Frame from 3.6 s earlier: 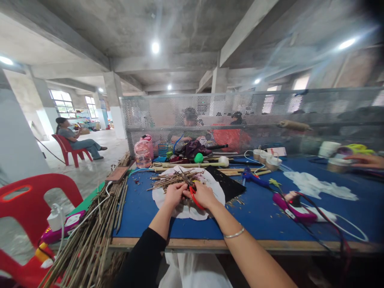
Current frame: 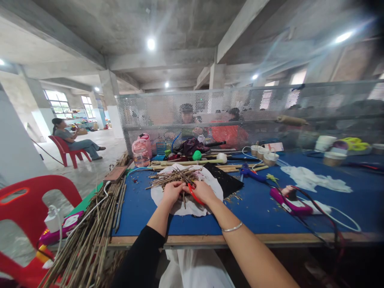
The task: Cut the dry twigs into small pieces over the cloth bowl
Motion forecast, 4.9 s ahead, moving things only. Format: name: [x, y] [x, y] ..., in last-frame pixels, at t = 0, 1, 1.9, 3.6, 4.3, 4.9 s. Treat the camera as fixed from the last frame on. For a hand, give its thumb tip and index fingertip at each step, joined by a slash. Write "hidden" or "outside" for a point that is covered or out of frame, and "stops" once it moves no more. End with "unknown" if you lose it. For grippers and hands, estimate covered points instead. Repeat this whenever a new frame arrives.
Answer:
red and yellow handled scissors: [189, 186] [189, 185] [188, 186] [197, 178] [194, 181] [193, 180]
small bunch of dry twigs: [184, 194] [183, 192] [182, 192] [180, 187] stops
left hand: [187, 184]/[187, 185] [187, 182]/[186, 181] [185, 181]/[184, 181] [181, 175]/[184, 185] [182, 177]/[176, 184] [178, 177]/[180, 179]
right hand: [184, 188]/[190, 190] [184, 188]/[191, 182] [182, 188]/[191, 185] [194, 175]/[190, 184] [186, 186]/[181, 186] [188, 181]/[192, 184]

